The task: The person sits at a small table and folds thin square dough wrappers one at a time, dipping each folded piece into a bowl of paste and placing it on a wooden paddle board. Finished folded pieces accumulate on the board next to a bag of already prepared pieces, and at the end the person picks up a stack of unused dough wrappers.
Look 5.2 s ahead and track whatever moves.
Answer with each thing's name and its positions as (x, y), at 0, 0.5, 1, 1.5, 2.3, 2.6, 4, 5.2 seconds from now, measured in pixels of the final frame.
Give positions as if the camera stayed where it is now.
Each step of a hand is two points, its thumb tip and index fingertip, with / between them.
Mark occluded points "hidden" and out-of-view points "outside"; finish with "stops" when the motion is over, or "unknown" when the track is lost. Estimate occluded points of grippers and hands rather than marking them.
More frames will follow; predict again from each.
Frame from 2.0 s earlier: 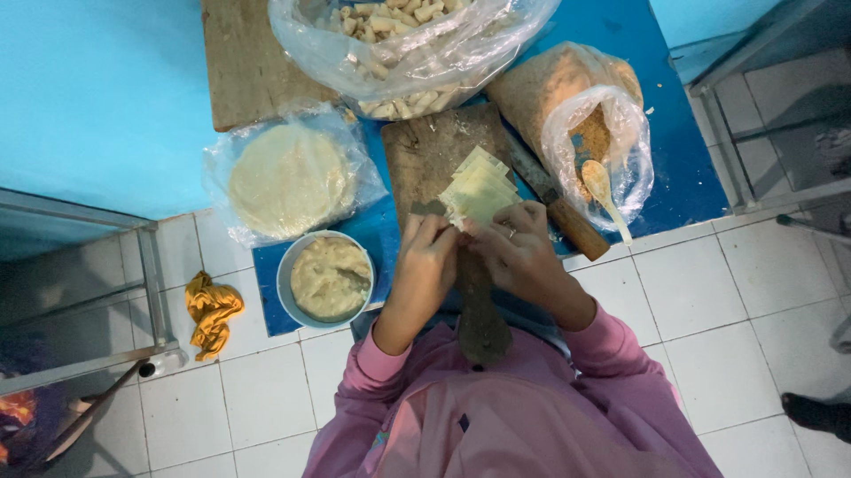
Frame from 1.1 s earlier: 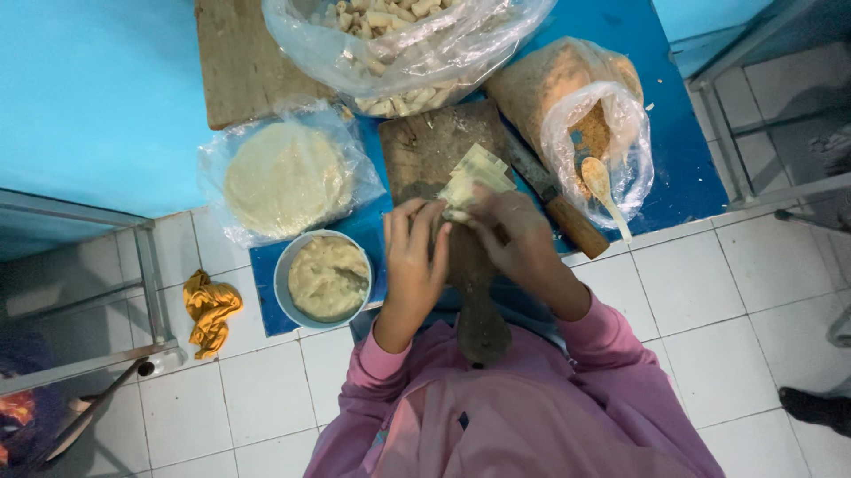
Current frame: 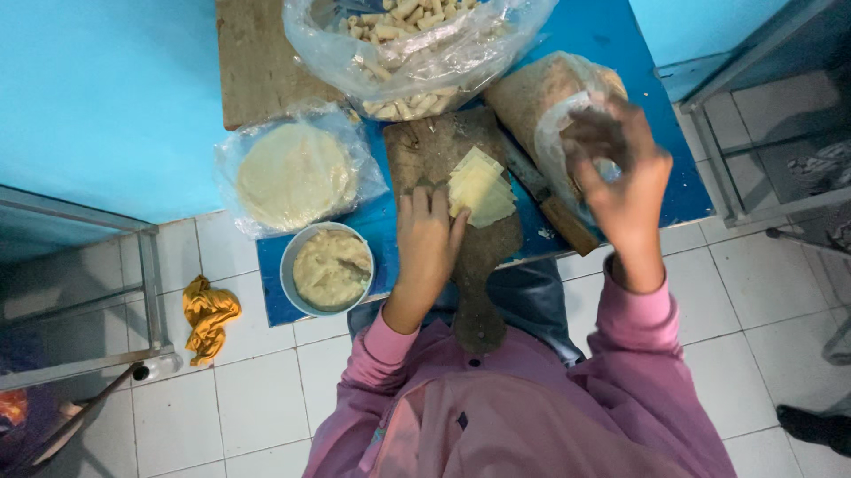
small plastic spoon: hidden (591, 195) (589, 195) (602, 185) (602, 186) (611, 188) (611, 175) (587, 179)
thin dough wrapper: (473, 191) (480, 191) (473, 196) (480, 191) (472, 246) (469, 247) (472, 250) (467, 244)
left hand: (466, 212)/(446, 195) (465, 210)/(453, 197) (452, 213)/(448, 204) (460, 200)/(457, 195) (450, 247)/(444, 225) (444, 255)/(438, 229) (439, 263)/(447, 255) (459, 270)/(463, 250)
right hand: (571, 143)/(599, 105) (594, 204)/(614, 174) (600, 206)/(630, 177) (619, 190)/(649, 169) (636, 190)/(658, 170) (655, 198)/(681, 180) (635, 196)/(669, 178) (474, 265)/(488, 238)

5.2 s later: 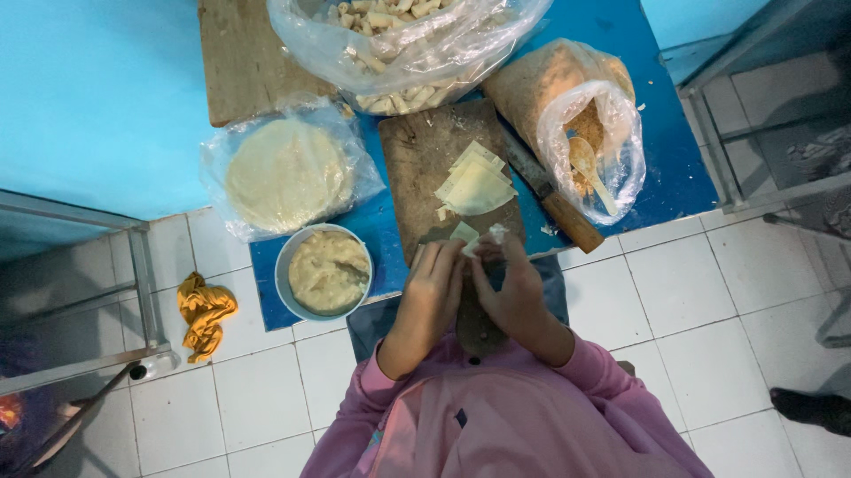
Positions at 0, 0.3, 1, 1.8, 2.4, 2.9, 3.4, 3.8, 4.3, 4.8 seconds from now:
thin dough wrapper: (467, 242) (469, 243) (465, 241) (463, 239) (460, 232) (455, 227) (460, 221) (492, 232) hidden hidden
left hand: (459, 266)/(462, 246) (463, 270)/(466, 255) (459, 261)/(461, 247) (461, 260)/(462, 249) (453, 247)/(457, 236) (447, 238)/(451, 226) (459, 235)/(438, 199) (456, 232)/(432, 189) (458, 197)/(442, 178) (451, 192)/(438, 181)
right hand: (473, 260)/(487, 233) (482, 278)/(485, 238) (476, 257)/(487, 220) (475, 252)/(476, 218) (473, 253)/(468, 225) (476, 244)/(462, 221) (476, 232)/(486, 184) (488, 243)/(473, 178) (578, 138)/(607, 98) (590, 187)/(616, 157)

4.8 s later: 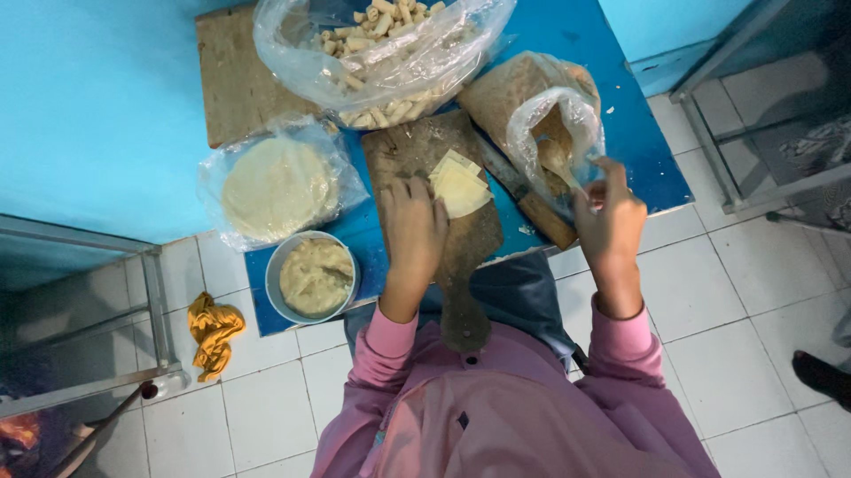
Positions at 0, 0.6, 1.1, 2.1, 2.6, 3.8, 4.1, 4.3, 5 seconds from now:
small plastic spoon: (565, 171) (566, 155) (592, 173) (470, 245) (573, 193) stops
thin dough wrapper: (460, 193) (452, 231) (443, 235) (442, 232) (448, 234) (448, 238) (443, 238) (442, 234) (439, 227)
left hand: (440, 202)/(426, 192) (431, 242)/(424, 227) (428, 254)/(414, 246) (428, 246)/(418, 240) (431, 242)/(433, 238) (448, 263)/(448, 245) (451, 270)/(446, 251) (453, 265)/(450, 247) (445, 256)/(446, 241)
right hand: (574, 190)/(595, 161) (587, 165)/(600, 154) (635, 180)/(662, 163) (518, 276)/(519, 273) (553, 217)/(565, 204) (469, 267)/(474, 236) (474, 262)/(459, 245) (467, 254)/(466, 228) (463, 247)/(455, 219)

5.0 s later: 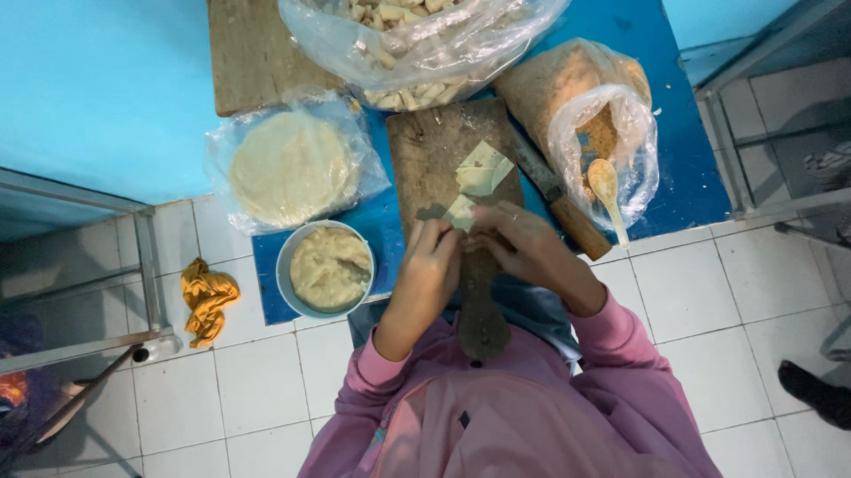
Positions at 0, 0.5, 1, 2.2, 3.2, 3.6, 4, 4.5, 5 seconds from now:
small plastic spoon: (608, 197) (608, 197) (608, 197) (608, 197) (599, 185) (598, 185) (609, 168) (626, 144) (621, 163)
left hand: (460, 249)/(463, 234) (450, 241)/(459, 231) (452, 229)/(455, 225) (475, 244)/(454, 199) (441, 230)/(428, 225) (443, 227)/(434, 224) (446, 220)/(442, 205) (441, 232)/(436, 208) (441, 235)/(430, 211)
right hand: (479, 240)/(475, 212) (480, 234)/(470, 202) (476, 233)/(466, 207) (491, 243)/(481, 188) (600, 193)/(627, 168) (603, 198)/(635, 171) (628, 129)/(646, 103) (646, 163)/(666, 140) (659, 171)/(690, 151)

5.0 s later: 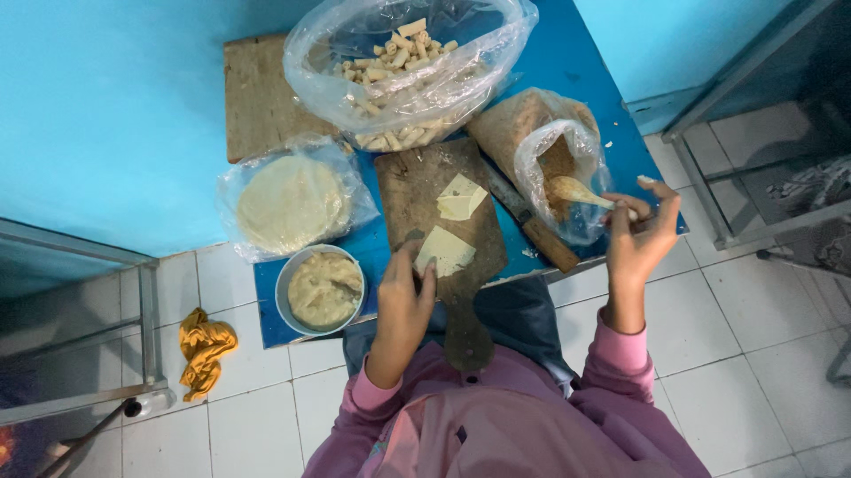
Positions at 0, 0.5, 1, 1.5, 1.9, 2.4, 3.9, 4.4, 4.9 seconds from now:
small plastic spoon: (588, 195) (487, 249) (463, 260) (582, 215) (570, 217) stops
left hand: (430, 265)/(419, 244) (427, 267)/(418, 243) (430, 261)/(422, 241) (442, 263)/(441, 248) (439, 269)/(442, 253) (441, 271)/(445, 256) (436, 260)/(436, 254) (437, 267)/(437, 256) (431, 255)/(436, 245)
right hand: (622, 201)/(645, 182) (527, 248)/(540, 228) (501, 280)/(500, 276) (594, 229)/(611, 211) (470, 267)/(479, 237) (458, 263)/(467, 237) (453, 253)/(450, 217) (453, 263)/(446, 239) (455, 251)/(444, 225)

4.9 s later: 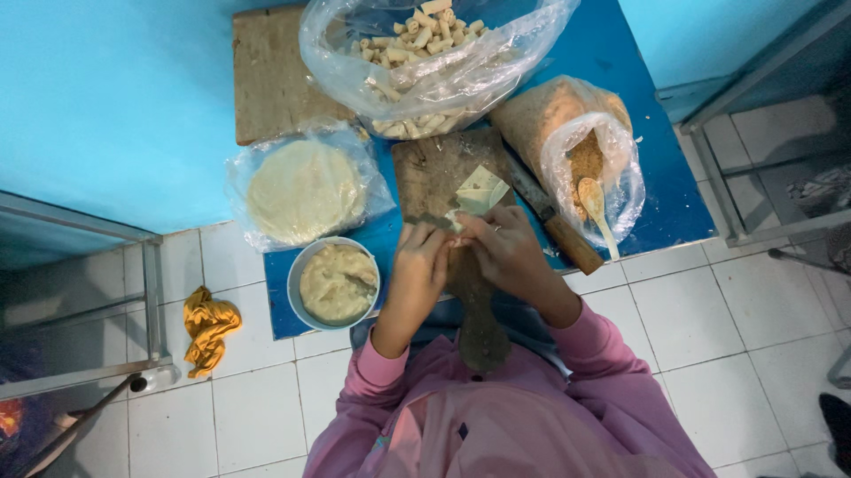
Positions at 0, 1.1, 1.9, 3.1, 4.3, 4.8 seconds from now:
small plastic spoon: (597, 214) (597, 214) (597, 214) (606, 189) (476, 255) (567, 223)
thin dough wrapper: (481, 190) (481, 190) (481, 190) (461, 250) stops
left hand: (445, 246)/(451, 235) (462, 239)/(443, 204) (469, 196)/(449, 177) (446, 258)/(437, 225) (442, 258)/(429, 228) (438, 262)/(444, 251)
right hand: (470, 242)/(460, 215) (474, 234)/(476, 189) (562, 125)/(611, 57) (630, 190)/(649, 172) (513, 268)/(533, 265) (603, 240)/(641, 235)

